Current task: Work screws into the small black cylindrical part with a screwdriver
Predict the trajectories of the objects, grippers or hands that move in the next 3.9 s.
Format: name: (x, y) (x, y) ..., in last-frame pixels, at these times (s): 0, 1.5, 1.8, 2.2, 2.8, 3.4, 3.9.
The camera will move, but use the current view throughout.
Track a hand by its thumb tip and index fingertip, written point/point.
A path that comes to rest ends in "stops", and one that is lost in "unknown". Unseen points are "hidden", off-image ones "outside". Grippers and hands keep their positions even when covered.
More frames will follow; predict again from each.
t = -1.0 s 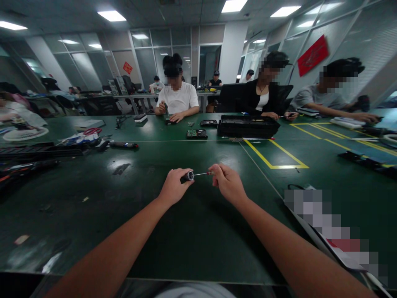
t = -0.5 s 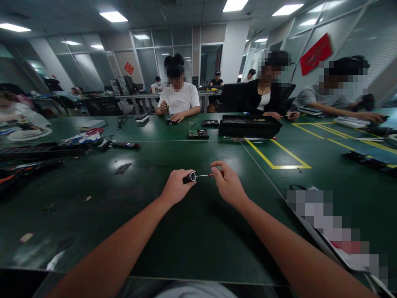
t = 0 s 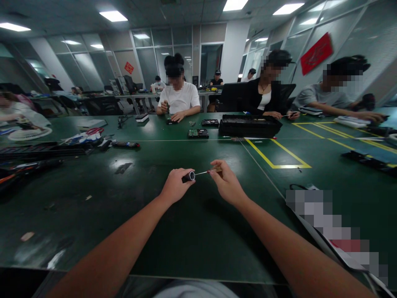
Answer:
small screwdriver: (209, 171) (211, 171) (211, 171) (213, 171) (211, 172) (224, 156) (224, 157)
black cylindrical part: (189, 177) (190, 179) (191, 179) (192, 180) (192, 180) (187, 168) hidden
small round metal-rimmed cap: (192, 175) (195, 179) (195, 179) (196, 180) (196, 181) (215, 178) (215, 178)
left hand: (193, 181)/(195, 172) (194, 183)/(197, 174) (195, 184)/(198, 174) (195, 184)/(198, 175) (195, 185)/(199, 175) (191, 170)/(191, 161) (216, 180)/(214, 173)
right hand: (211, 170)/(210, 165) (216, 164)/(214, 167) (216, 164)/(214, 168) (218, 165)/(216, 167) (214, 167)/(212, 169) (226, 161)/(224, 153) (227, 161)/(224, 154)

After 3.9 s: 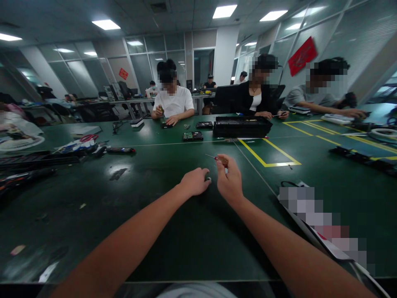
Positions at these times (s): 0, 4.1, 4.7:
small screwdriver: (216, 158) (205, 171) (209, 180)
black cylindrical part: hidden (46, 191) (174, 168)
left hand: (211, 181)/(209, 174) (44, 188)/(47, 182) (180, 175)/(179, 165)
right hand: (219, 162)/(217, 156) (205, 167)/(204, 170) (208, 167)/(210, 176)

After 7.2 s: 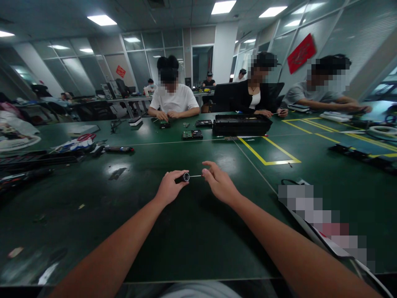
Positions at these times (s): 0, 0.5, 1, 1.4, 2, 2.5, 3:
small screwdriver: (202, 175) (201, 176) (201, 175) (201, 175) (208, 170) (205, 172) (209, 168)
black cylindrical part: (183, 178) (183, 178) (182, 177) (182, 177) (184, 177) (186, 180) (175, 168)
small round metal-rimmed cap: (187, 176) (187, 176) (186, 176) (186, 176) (188, 176) (190, 179) (201, 182)
left hand: (187, 182)/(189, 171) (187, 182)/(189, 172) (187, 181)/(189, 171) (186, 181)/(188, 170) (187, 180)/(189, 170) (189, 184)/(193, 173) (180, 170)/(178, 160)
right hand: (205, 170)/(201, 164) (204, 172)/(201, 167) (204, 173)/(201, 167) (205, 172)/(203, 169) (215, 162)/(212, 166) (208, 166)/(207, 170) (213, 164)/(211, 166)

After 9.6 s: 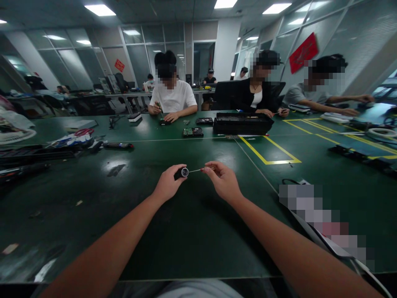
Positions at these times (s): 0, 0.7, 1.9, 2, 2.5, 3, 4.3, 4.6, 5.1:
small screwdriver: (201, 170) (202, 173) (202, 174) (202, 173) (202, 172) (202, 175) (209, 168) stops
small round metal-rimmed cap: (185, 172) (185, 174) (187, 177) (186, 175) (187, 177) (186, 176) (201, 190) stops
left hand: (184, 177)/(186, 166) (185, 178)/(188, 167) (186, 181)/(190, 171) (186, 180)/(189, 171) (187, 181)/(190, 172) (186, 181)/(189, 171) (186, 177)/(188, 163) (182, 169)/(182, 163) (203, 194)/(203, 186)
right hand: (205, 168)/(203, 166) (205, 165)/(213, 184) (207, 168)/(203, 162) (206, 170)/(202, 161) (205, 167)/(203, 163) (205, 168)/(201, 171) (215, 160)/(212, 163) stops

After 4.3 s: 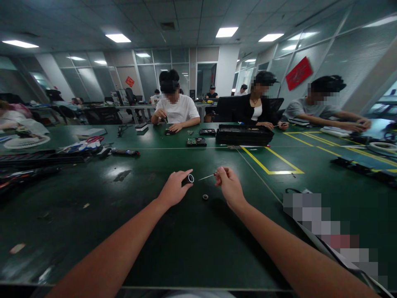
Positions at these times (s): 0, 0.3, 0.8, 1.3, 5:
black cylindrical part: (188, 180) (182, 173) (188, 180) (194, 188) hidden
left hand: (191, 183)/(192, 170) (187, 175)/(187, 170) (207, 201)/(207, 193) (198, 188)/(198, 187) unknown

